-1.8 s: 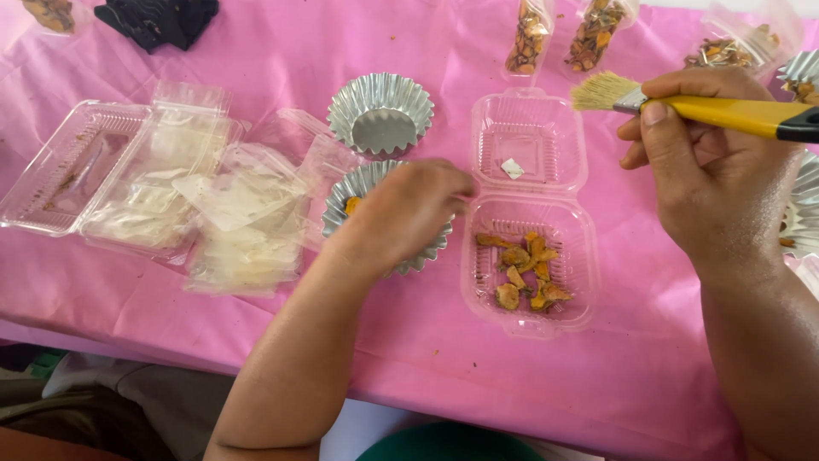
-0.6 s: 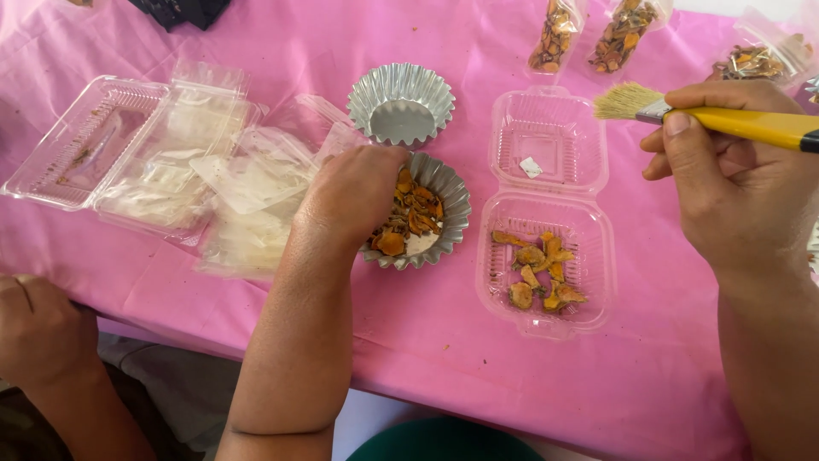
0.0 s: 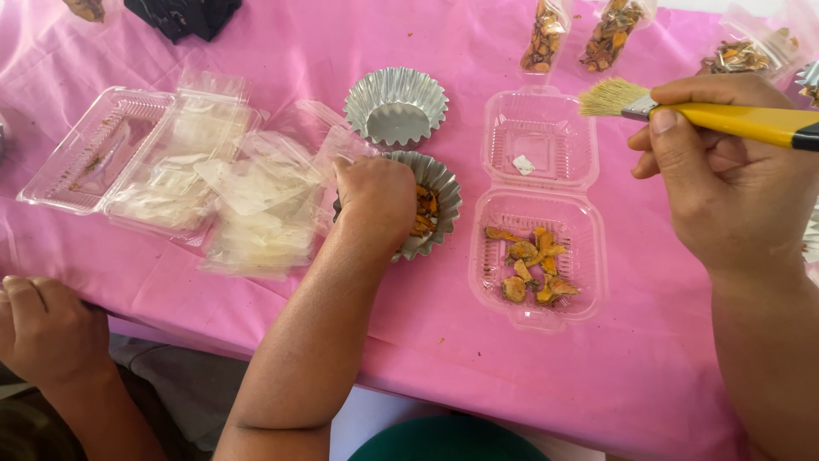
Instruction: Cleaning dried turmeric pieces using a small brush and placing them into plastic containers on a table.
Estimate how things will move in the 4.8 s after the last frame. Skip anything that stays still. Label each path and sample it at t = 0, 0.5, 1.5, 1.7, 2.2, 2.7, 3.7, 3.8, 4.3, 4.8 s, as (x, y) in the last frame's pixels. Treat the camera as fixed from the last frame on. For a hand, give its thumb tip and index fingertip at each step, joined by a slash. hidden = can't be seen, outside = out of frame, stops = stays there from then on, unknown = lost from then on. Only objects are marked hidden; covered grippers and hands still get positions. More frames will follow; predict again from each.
yellow-handled brush: (717, 118) (696, 123) (584, 187) (623, 148) (549, 198) (618, 185) (705, 126) (714, 122) (731, 117) (711, 124)
round orange turmeric slice: hidden hidden hidden (501, 157) hidden hidden (541, 270) stops
left hand: (387, 215)/(391, 194) (372, 177)/(385, 181) (494, 164)/(495, 141) (487, 162)/(494, 132) (522, 167)/(522, 141) (497, 163)/(501, 126) (465, 219)/(457, 222) (400, 231)/(425, 251) (380, 228)/(395, 226) (361, 195)/(374, 192)
right hand: (663, 106)/(662, 98) (640, 114)/(641, 103) (544, 191)/(533, 170) (590, 138)/(588, 116) (547, 178)/(531, 165) (570, 184)/(557, 165) (672, 109)/(666, 96) (682, 113)/(679, 90) (701, 107)/(694, 88) (678, 112)/(675, 94)

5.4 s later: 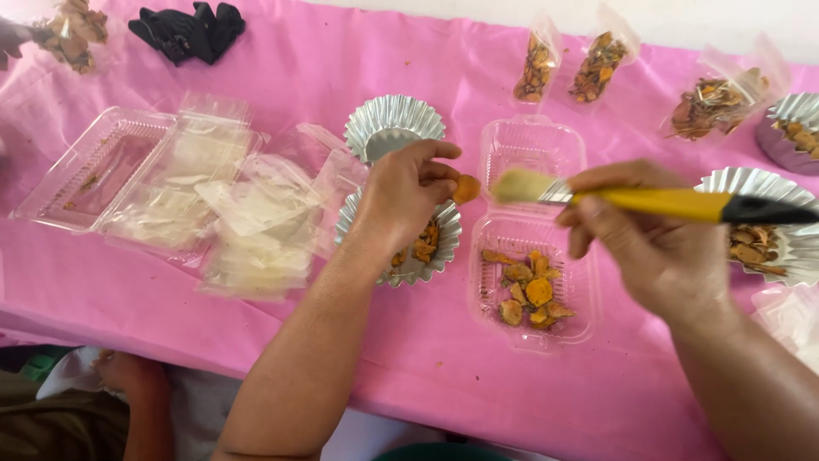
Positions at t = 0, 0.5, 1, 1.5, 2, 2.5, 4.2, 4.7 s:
yellow-handled brush: (646, 201) (577, 221) (561, 208) (538, 227) (629, 184) (657, 203) hidden hidden
tan-orange turmeric slice: (466, 188) (486, 180) (525, 200) (519, 191) (514, 182) (507, 177) (514, 275) (514, 275)
left hand: (448, 188)/(458, 156) (482, 181)/(480, 151) (527, 204)/(523, 153) (516, 189)/(505, 153) (502, 190)/(493, 144) (497, 183)/(485, 137) (376, 209)/(390, 210) (365, 197)/(382, 189)
right hand: (588, 209)/(572, 188) (545, 217)/(532, 206) (535, 201)/(541, 179) (534, 207)/(511, 194) (593, 176)/(587, 166) (607, 197)/(593, 179) unknown

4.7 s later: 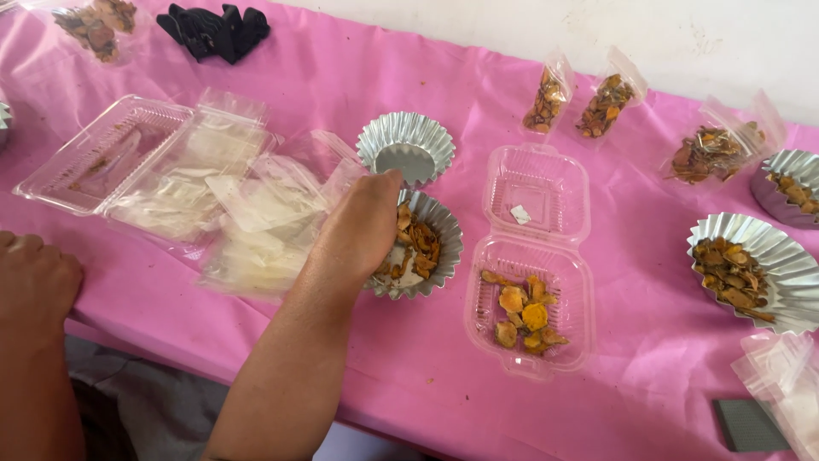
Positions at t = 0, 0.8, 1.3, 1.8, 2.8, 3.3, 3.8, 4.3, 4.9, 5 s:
yellow-handled brush: hidden (585, 227) (584, 220) (550, 237) (636, 216) (674, 217) (659, 224) (651, 228) (555, 282) (550, 259)
small round orange turmeric slice: hidden (471, 207) (507, 201) (509, 200) (513, 200) (573, 320) stops
left hand: (378, 206)/(395, 200) (460, 206)/(465, 173) (492, 201)/(500, 166) (524, 212)/(523, 189) (503, 203)/(500, 173) (431, 231)/(451, 220) (388, 244)/(410, 248) (375, 225)/(392, 239) (443, 225)/(459, 196) (444, 227)/(471, 195)

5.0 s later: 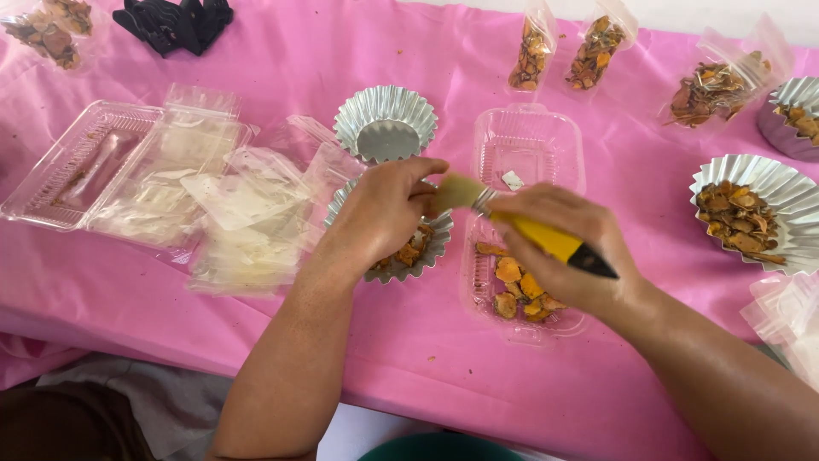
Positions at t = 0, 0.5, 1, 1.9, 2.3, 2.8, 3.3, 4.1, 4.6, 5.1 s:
yellow-handled brush: (525, 225) (589, 182) (600, 194) (666, 154) (676, 153) (644, 166) (574, 184) (628, 172) (557, 214) (672, 144)
small dried turmeric piece: hidden (461, 193) (453, 185) (510, 261) (510, 261) (510, 261) (510, 261) (510, 261) (510, 261) hidden
thin elongated turmeric piece: hidden hidden hidden hidden hidden hidden (439, 171) (445, 133) (449, 131) (532, 251)
left hand: (420, 204)/(445, 167) (450, 197)/(461, 128) (451, 176)/(475, 118) (361, 249)/(386, 248) (345, 231)/(374, 228) (377, 181)/(389, 190) (424, 170)/(432, 164) (437, 146)/(438, 136) (444, 144)/(445, 140) (480, 270)/(539, 264)
right hand: (499, 227)/(486, 208) (552, 177)/(545, 160) (560, 184)/(544, 173) (630, 135)/(613, 125) (637, 132)/(621, 120) (601, 156)/(588, 151) (535, 180)/(526, 165) (591, 169)/(569, 151) (527, 204)/(522, 181) (640, 122)/(633, 108)

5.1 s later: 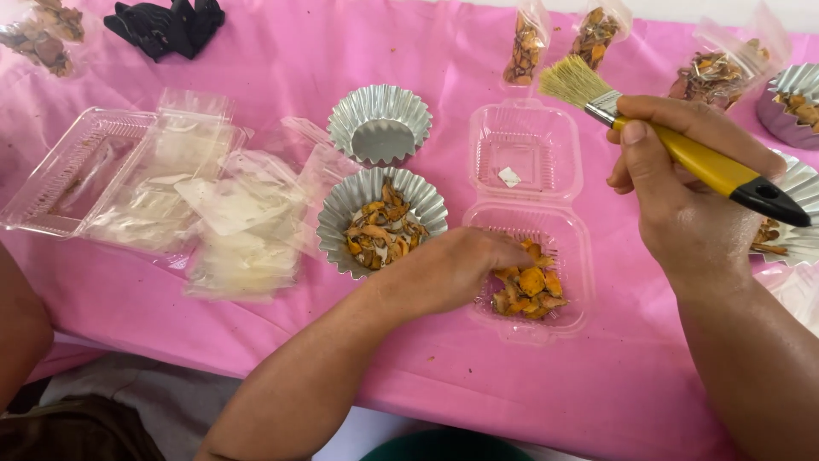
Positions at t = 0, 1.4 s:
yellow-handled brush: (668, 141) (642, 166)
left hand: (478, 271)/(537, 264) (370, 219)/(374, 215)
right hand: (634, 118)/(627, 105) (604, 148)/(602, 134)

